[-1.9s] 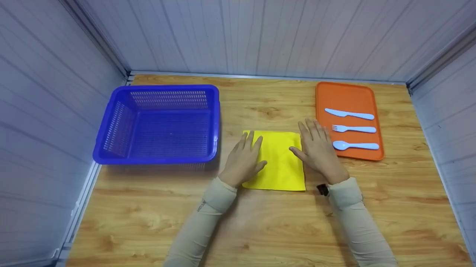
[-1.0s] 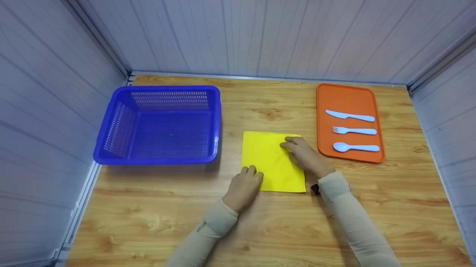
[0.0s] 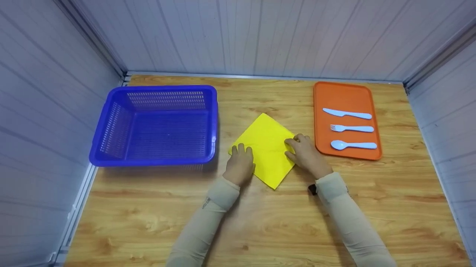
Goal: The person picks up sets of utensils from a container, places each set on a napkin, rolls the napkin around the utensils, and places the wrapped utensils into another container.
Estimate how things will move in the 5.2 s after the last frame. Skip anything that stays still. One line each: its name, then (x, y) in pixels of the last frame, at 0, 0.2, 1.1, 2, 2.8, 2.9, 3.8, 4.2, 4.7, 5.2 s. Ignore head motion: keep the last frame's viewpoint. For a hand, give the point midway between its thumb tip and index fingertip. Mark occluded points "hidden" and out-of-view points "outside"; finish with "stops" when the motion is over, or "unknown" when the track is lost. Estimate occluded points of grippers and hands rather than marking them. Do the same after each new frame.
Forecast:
light blue plastic spoon: (353, 145) (353, 145) (353, 145) (353, 145) (354, 145) (354, 144) (284, 123) (264, 128) stops
left hand: (248, 156) (247, 154) (246, 154) (314, 150) (317, 152) (316, 152) (246, 151) stops
right hand: (283, 146) (283, 146) (283, 147) (345, 138) (349, 143) (350, 142) (280, 121) (261, 126) (257, 129) (257, 127)

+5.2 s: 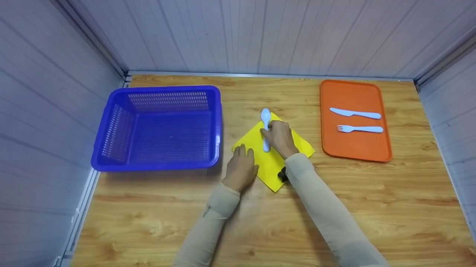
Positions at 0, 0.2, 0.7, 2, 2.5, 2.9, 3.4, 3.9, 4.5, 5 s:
light blue plastic fork: (361, 129) (361, 129) (361, 129) (359, 129) (358, 129) (342, 119) (303, 119) (280, 126) (274, 128) (273, 129)
left hand: (251, 157) (251, 156) (260, 149) (328, 161) (328, 161) (298, 157) (254, 155) stops
right hand: (261, 128) (261, 128) (273, 123) (357, 129) (357, 127) (340, 119) (300, 117) (277, 123) (272, 125) (271, 126)

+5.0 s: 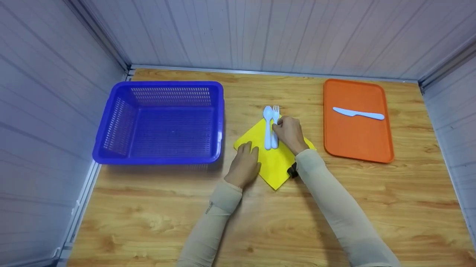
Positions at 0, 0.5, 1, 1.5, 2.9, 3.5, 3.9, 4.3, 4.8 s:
light blue plastic knife: (358, 113) (358, 113) (358, 113) (358, 113) (349, 106) (298, 120) (287, 126) (284, 125) (281, 125)
left hand: (255, 154) (255, 154) (277, 144) (323, 154) (315, 153) (263, 148) (257, 153) stops
right hand: (273, 124) (273, 124) (290, 114) (341, 106) (345, 110) (294, 121) (284, 130) (282, 128) (280, 127)

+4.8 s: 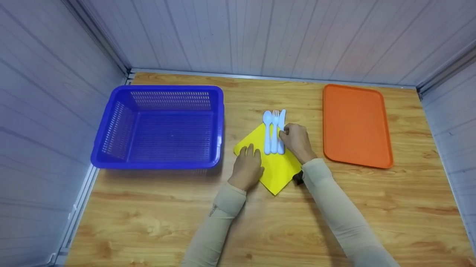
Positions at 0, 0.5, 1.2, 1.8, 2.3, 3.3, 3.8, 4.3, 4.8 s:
yellow napkin: (274, 154) (274, 154) (275, 154) (275, 153) (274, 152) (275, 142) stops
light blue plastic knife: (281, 131) (290, 121) stops
left hand: (257, 158) (257, 158) (261, 171) (261, 171) (252, 165) (254, 144) (253, 140) (277, 153) (278, 155)
right hand: (279, 132) (285, 131) (283, 176) (282, 173) (283, 169) (294, 149) (293, 146) stops

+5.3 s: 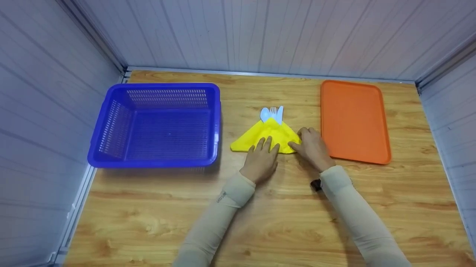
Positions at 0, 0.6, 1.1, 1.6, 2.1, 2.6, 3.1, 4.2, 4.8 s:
left hand: (275, 152) (275, 150) (275, 150) (275, 151) (275, 151) (272, 153) (263, 162) (263, 157) (248, 143)
right hand: (291, 138) (293, 135) (292, 140) (283, 136) (281, 135) (281, 137) (272, 141) (265, 142) (261, 144)

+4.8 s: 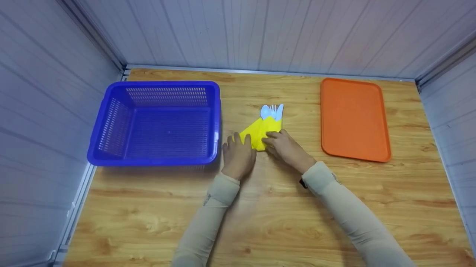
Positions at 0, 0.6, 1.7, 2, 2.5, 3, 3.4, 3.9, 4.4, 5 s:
yellow napkin: (265, 135) (265, 134) (270, 132) (271, 132) (272, 132) (272, 134) stops
left hand: (248, 141) (240, 135) (260, 144) (264, 145) (267, 146) (269, 147) (274, 155) (267, 136) (267, 136) (271, 140)
right hand: (261, 142) (261, 142) (262, 141) (268, 143) (273, 140) (277, 137) (277, 139) stops

